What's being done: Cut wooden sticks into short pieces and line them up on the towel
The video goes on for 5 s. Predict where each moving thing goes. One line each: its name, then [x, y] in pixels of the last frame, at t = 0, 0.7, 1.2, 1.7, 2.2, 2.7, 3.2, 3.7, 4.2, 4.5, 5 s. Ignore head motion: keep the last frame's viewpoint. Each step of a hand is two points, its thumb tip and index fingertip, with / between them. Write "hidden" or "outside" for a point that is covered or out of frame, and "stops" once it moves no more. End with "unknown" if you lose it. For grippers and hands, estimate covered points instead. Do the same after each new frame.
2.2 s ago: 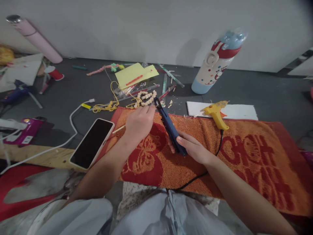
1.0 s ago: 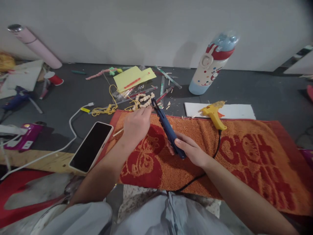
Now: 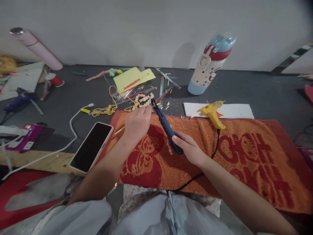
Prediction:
blue-handled cutters: [166, 126] [169, 118] [169, 119] [169, 119] [171, 119] [168, 126] [167, 126] stops
long thin wooden stick: [134, 121] [138, 106] [136, 107] [138, 107] [142, 107] [139, 107] [141, 106] [138, 101] stops
left hand: [149, 112]/[150, 108] [179, 130]/[174, 124] [178, 130]/[173, 125] [178, 128]/[171, 126] [161, 117]/[159, 118] [146, 110]/[150, 107] [152, 108]/[152, 112] [150, 110]/[152, 111] [148, 110]/[151, 111] stops
right hand: [172, 136]/[171, 143] [174, 136]/[165, 125] [173, 136]/[164, 128] [173, 136]/[163, 130] [175, 136]/[168, 125] [170, 145]/[166, 129] [170, 146]/[170, 124] [171, 145]/[169, 126] [171, 143]/[168, 126] stops

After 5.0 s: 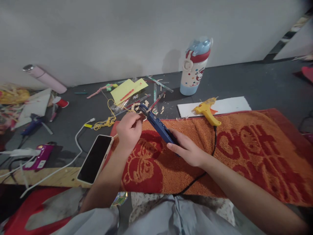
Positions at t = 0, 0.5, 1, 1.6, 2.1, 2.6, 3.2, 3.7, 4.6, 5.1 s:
blue-handled cutters: [160, 129] [160, 128] [160, 128] [162, 129] [161, 129] [161, 129] [160, 129] [162, 130] [163, 128] [170, 121]
long thin wooden stick: [130, 110] [128, 110] [128, 110] [129, 112] [130, 116] [131, 128] [131, 128] [130, 127] [130, 125] [137, 133]
left hand: [139, 118]/[143, 120] [138, 118]/[142, 121] [140, 117]/[142, 120] [141, 117]/[145, 118] [141, 117]/[146, 118] [141, 120]/[145, 123] [140, 121]/[145, 119] [141, 120]/[145, 119] [141, 119]/[143, 117] [150, 122]/[148, 124]
right hand: [166, 144]/[163, 130] [166, 142]/[163, 136] [166, 143]/[162, 134] [169, 146]/[163, 130] [169, 146]/[164, 130] [168, 147]/[163, 131] [166, 145]/[162, 136] [167, 144]/[162, 141] [168, 136]/[172, 144] [174, 129]/[175, 137]

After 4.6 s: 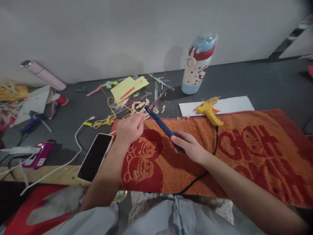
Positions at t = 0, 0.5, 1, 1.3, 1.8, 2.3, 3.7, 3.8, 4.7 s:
blue-handled cutters: [164, 128] [171, 120] [173, 120] [175, 119] [174, 118] [172, 119] [172, 118] [176, 116] [176, 117]
long thin wooden stick: [130, 125] [137, 133] [139, 132] stops
short wooden stick piece: hidden hidden hidden hidden [155, 114] [160, 119] [165, 128] stops
left hand: [142, 118]/[144, 116] [151, 121]/[149, 123] [150, 112]/[149, 113] [149, 111]/[149, 112] [157, 110]/[155, 112] [162, 121]/[160, 115] [167, 127]/[164, 127] [168, 132]/[167, 131] [143, 130]/[143, 130]
right hand: [170, 136]/[173, 144] [176, 129]/[176, 137] [179, 129]/[178, 137] [181, 128]/[180, 137] [179, 128]/[178, 134] [176, 129]/[175, 134] [177, 128]/[177, 135] [180, 125]/[181, 133] [179, 126]/[179, 134]

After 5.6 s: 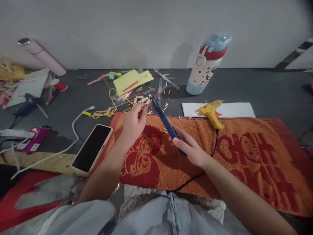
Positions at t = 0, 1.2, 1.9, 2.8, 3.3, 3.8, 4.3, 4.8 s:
blue-handled cutters: [167, 125] [187, 111] [186, 111] [186, 112] [185, 112] stops
long thin wooden stick: [137, 106] [150, 129] [152, 130] [152, 122] [151, 122] [151, 121] [151, 122] [153, 121]
left hand: [146, 108]/[148, 110] [163, 133]/[160, 133] [165, 129]/[160, 132] [161, 121]/[162, 122] [162, 123]/[163, 123] [164, 124]/[163, 124] [165, 124]/[164, 124] [162, 128]/[165, 124]
right hand: [171, 138]/[166, 131] [190, 119]/[186, 126] [189, 120]/[186, 129] [189, 120]/[185, 129] [187, 121]/[185, 130] [186, 121]/[183, 130] [186, 121]/[183, 129] [184, 120]/[181, 127]

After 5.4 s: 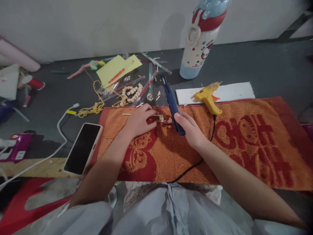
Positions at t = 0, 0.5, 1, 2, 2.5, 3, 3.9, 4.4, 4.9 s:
blue-handled cutters: [172, 104] [173, 104] [173, 104] [176, 103] [175, 103] [168, 105] [151, 118] [153, 115] [153, 114]
long thin wooden stick: [142, 115] [142, 115] [143, 115] [141, 113] [140, 113] [126, 96] [118, 99] stops
left hand: [155, 121]/[157, 116] [155, 122]/[158, 116] [155, 121]/[158, 115] [157, 116]/[158, 115] [157, 116]/[158, 116] [141, 100]/[143, 99] [136, 99]/[127, 104] [137, 102]/[129, 105] [135, 103]/[129, 105]
right hand: [173, 113]/[172, 120] [174, 113]/[172, 121] [174, 112]/[172, 120] [176, 111]/[174, 121] [176, 111]/[173, 120] [172, 121]/[166, 116] [162, 140]/[158, 118] [165, 136]/[160, 117] [164, 133]/[159, 119]

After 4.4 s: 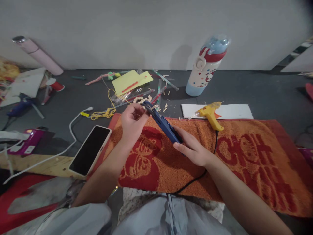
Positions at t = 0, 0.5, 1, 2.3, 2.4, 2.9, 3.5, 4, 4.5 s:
blue-handled cutters: [163, 124] [162, 123] [169, 120] [167, 124] [167, 124] [170, 117] [166, 117] [167, 118] [166, 122]
long thin wooden stick: [136, 107] [136, 107] [143, 112] [140, 110] [140, 110] [146, 107] [140, 111] [141, 110] [139, 116]
left hand: [151, 111]/[143, 113] [148, 112]/[143, 113] [154, 114]/[151, 105] [145, 113]/[149, 116] [145, 114]/[149, 115] [168, 125]/[163, 116] [176, 132]/[172, 119] [177, 128]/[173, 122] [149, 113]/[151, 107]
right hand: [173, 144]/[168, 127] [172, 141]/[167, 128] [175, 134]/[170, 126] [175, 139]/[167, 129] [175, 138]/[168, 129] [174, 132]/[171, 122] [171, 139]/[168, 124] [172, 136]/[168, 124] [172, 136]/[166, 126]

